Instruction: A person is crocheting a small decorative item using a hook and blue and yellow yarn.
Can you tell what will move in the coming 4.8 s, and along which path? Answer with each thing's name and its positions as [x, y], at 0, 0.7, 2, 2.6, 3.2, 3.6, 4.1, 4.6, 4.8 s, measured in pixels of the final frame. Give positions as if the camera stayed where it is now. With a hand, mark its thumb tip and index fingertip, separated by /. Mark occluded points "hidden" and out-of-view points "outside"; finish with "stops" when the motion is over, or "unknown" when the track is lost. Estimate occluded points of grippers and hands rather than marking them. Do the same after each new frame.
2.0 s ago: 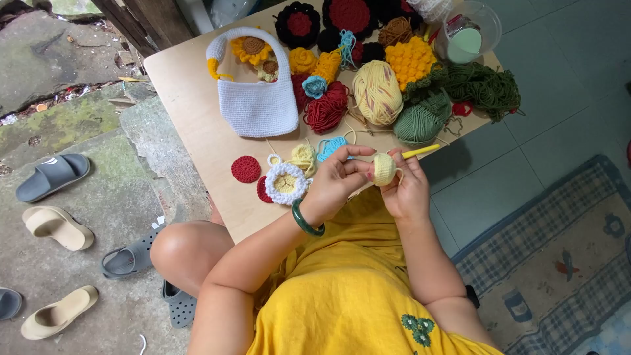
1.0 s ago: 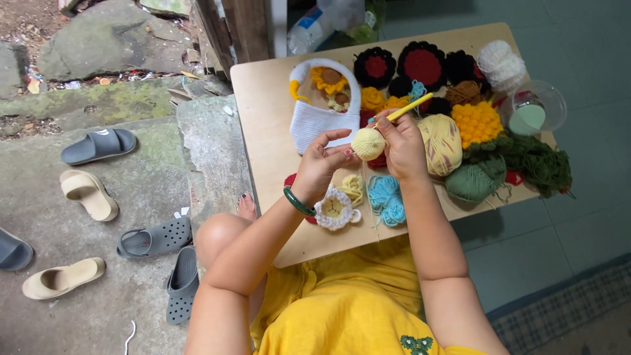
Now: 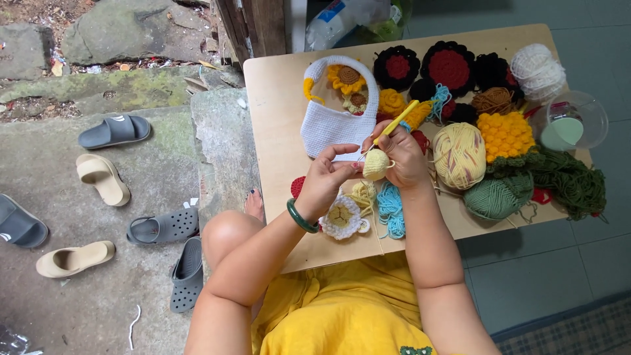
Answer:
yellow crochet hook: [396, 120] [396, 123] [405, 140] [405, 131] [411, 135] [409, 169] [399, 198] [387, 209] [383, 211]
pale yellow crocheted cup-shaped piece: [375, 165] [375, 166] [363, 175] [368, 173] [358, 163] [359, 182] [358, 199] [355, 193] [352, 206]
small green stitch marker: hidden hidden hidden hidden [353, 154] [348, 170] [357, 182] [357, 185] [357, 187]
left hand: [356, 166]/[356, 145] [358, 162]/[348, 136] [353, 172]/[356, 140] [347, 161]/[353, 162] [361, 168]/[354, 132] [353, 172]/[353, 143] [359, 186]/[362, 152] [358, 183]/[367, 170] [352, 186]/[365, 168]
right hand: [378, 134]/[373, 134] [383, 133]/[375, 134] [377, 152]/[373, 155] [389, 143]/[383, 146] [391, 141]/[385, 139] [382, 165]/[380, 163] [368, 183]/[375, 179] [364, 184]/[362, 179] [359, 187]/[358, 181]

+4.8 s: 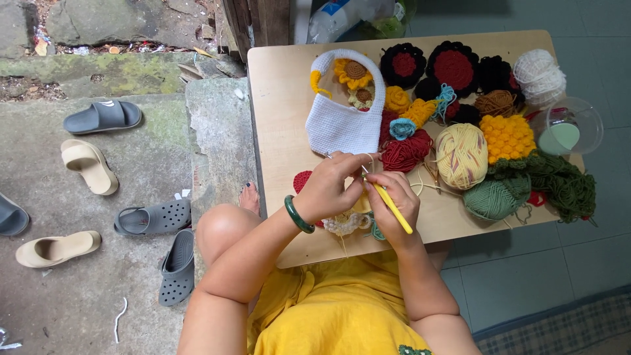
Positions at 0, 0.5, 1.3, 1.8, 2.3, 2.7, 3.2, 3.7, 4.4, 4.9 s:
yellow crochet hook: [392, 206] [395, 216] [390, 222] [392, 221] [409, 209] [417, 218] [409, 220] [396, 222] [420, 224] [417, 219]
pale yellow crocheted cup-shaped piece: [361, 200] [362, 197] [364, 197] [368, 202] [372, 198] [380, 209] [369, 203] [366, 205] [371, 211] [369, 209]
left hand: [362, 180]/[376, 163] [362, 184]/[382, 165] [364, 179]/[380, 169] [364, 183]/[379, 157] [352, 192]/[370, 160] [351, 196]/[372, 164] [369, 195]/[375, 147] [364, 192]/[374, 148] [369, 199]/[377, 148] [368, 198]/[374, 144]
right hand: [368, 181]/[368, 176] [367, 190]/[372, 183] [371, 189]/[371, 186] [375, 186]/[372, 182] [380, 187]/[381, 181] [385, 194]/[384, 188] [383, 195]/[382, 186] [376, 198]/[382, 194] [391, 209]/[400, 207] [388, 205]/[398, 205]

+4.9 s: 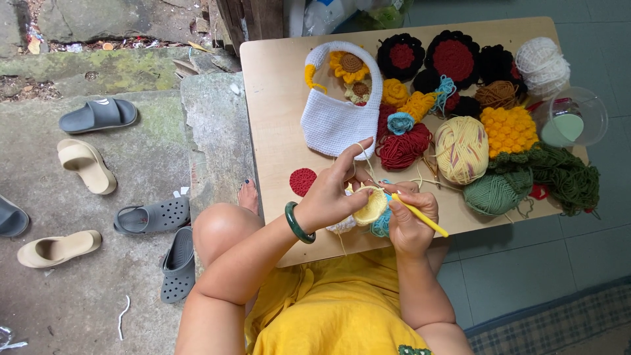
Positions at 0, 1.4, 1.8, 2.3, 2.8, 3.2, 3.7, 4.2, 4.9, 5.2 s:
yellow crochet hook: [418, 214] [404, 242] [396, 238] [427, 243] [437, 212] [433, 220] [435, 222] [428, 221] [429, 210] [441, 218]
pale yellow crocheted cup-shaped piece: [369, 205] [369, 207] [373, 207] [373, 214] [373, 209] [369, 218] [361, 223] [362, 219] [360, 227] [357, 228]
left hand: [367, 193]/[372, 138] [369, 189]/[373, 143] [380, 194]/[361, 138] [377, 204]/[369, 146] [378, 197]/[384, 139] [386, 218]/[388, 151] [380, 226]/[397, 170] [379, 221]/[388, 163] [379, 231]/[395, 173] [377, 232]/[402, 173]
right hand: [389, 200]/[399, 200] [384, 211]/[379, 204] [384, 207]/[385, 200] [394, 220]/[393, 215] [416, 208]/[411, 200] [410, 214]/[411, 209] [410, 221]/[409, 217] [404, 215]/[403, 212] [415, 212]/[410, 208] [420, 220]/[413, 219]

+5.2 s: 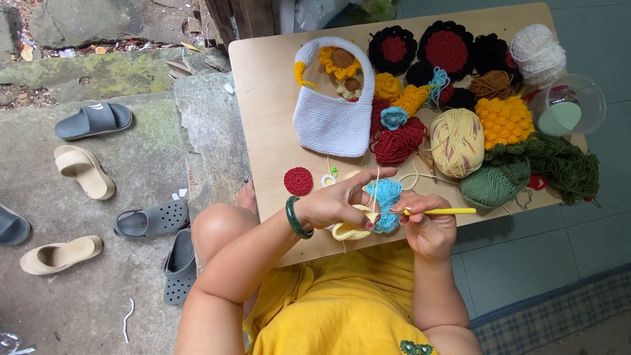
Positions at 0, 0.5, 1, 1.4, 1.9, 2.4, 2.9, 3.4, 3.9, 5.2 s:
yellow crochet hook: [439, 211] [437, 213] [408, 246] [439, 234] [448, 215] [431, 228] [428, 202] [425, 200] [438, 203] [431, 244]
pale yellow crocheted cup-shaped piece: [353, 225] [366, 218] [372, 211] [368, 214] [360, 217] [370, 210] [376, 216] [374, 218] [370, 221] [378, 218]
left hand: [373, 228]/[397, 167] [383, 222]/[390, 157] [385, 209]/[384, 151] [384, 212]/[390, 160] [378, 218]/[393, 168] [383, 206]/[380, 147] [383, 207]/[384, 148] [384, 209]/[384, 146] [379, 212]/[385, 152] [385, 207]/[380, 160]
right hand: [417, 214]/[411, 213] [418, 212]/[415, 206] [385, 217]/[382, 218] [419, 227]/[411, 225] [440, 215]/[428, 211] [408, 216]/[400, 211] [424, 202]/[415, 198] [424, 200]/[415, 198] [430, 206]/[419, 207] [408, 235]/[399, 225]

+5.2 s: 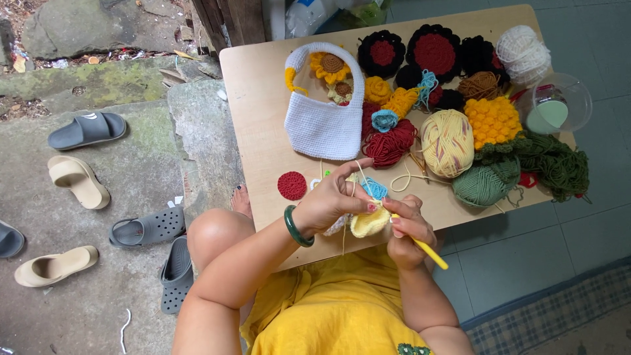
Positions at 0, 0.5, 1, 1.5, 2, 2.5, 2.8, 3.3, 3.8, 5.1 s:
yellow crochet hook: [422, 245] [440, 215] [399, 247] [432, 232] [439, 217] [426, 214] [418, 192] [377, 131] [343, 94] [394, 179]
pale yellow crocheted cup-shaped piece: [370, 221] [365, 214] [371, 212] [360, 216] [352, 226] [357, 224] [362, 212] [326, 172] [308, 147] [338, 195]
left hand: [376, 210]/[371, 163] [373, 207]/[379, 153] [382, 210]/[381, 157] [377, 211]/[379, 163] [367, 226]/[390, 189] [372, 224]/[381, 199] [372, 203]/[378, 193] [332, 149]/[335, 149] [308, 121]/[311, 123] [360, 170]/[359, 172]
right hand: [398, 237]/[390, 227] [428, 213]/[415, 208] [380, 221]/[373, 223] [413, 226]/[410, 229] [428, 222]/[417, 220] [410, 216]/[403, 210] [400, 192]/[393, 182] [418, 184]/[415, 172] [335, 174]/[334, 168] [366, 170]/[363, 163]

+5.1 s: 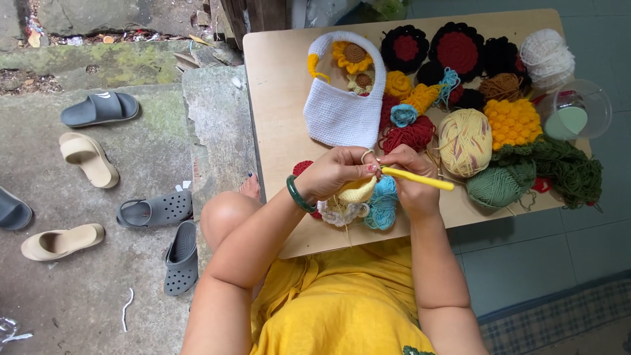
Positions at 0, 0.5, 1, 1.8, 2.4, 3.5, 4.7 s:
yellow crochet hook: [415, 177] [416, 157] [410, 131] [409, 139] [410, 147] [411, 133] [427, 168]
pale yellow crocheted cup-shaped piece: [357, 190] [360, 178] [366, 174] [360, 184] hidden [372, 171] [371, 178]
small green stitch marker: hidden [392, 166] [398, 158] [371, 173] hidden [388, 167] [383, 164]
left hand: [381, 167]/[380, 169] [374, 154]/[375, 156] [372, 149]/[372, 153] [366, 156]/[367, 155] [370, 161]/[371, 158] [371, 147]/[373, 149] [377, 161]/[380, 156]
right hand: [386, 167]/[383, 160] [396, 168]/[396, 162] [399, 161]/[399, 154] [368, 178]/[368, 175] [369, 181]/[377, 188] [390, 169]/[389, 151] [380, 169]/[387, 164]

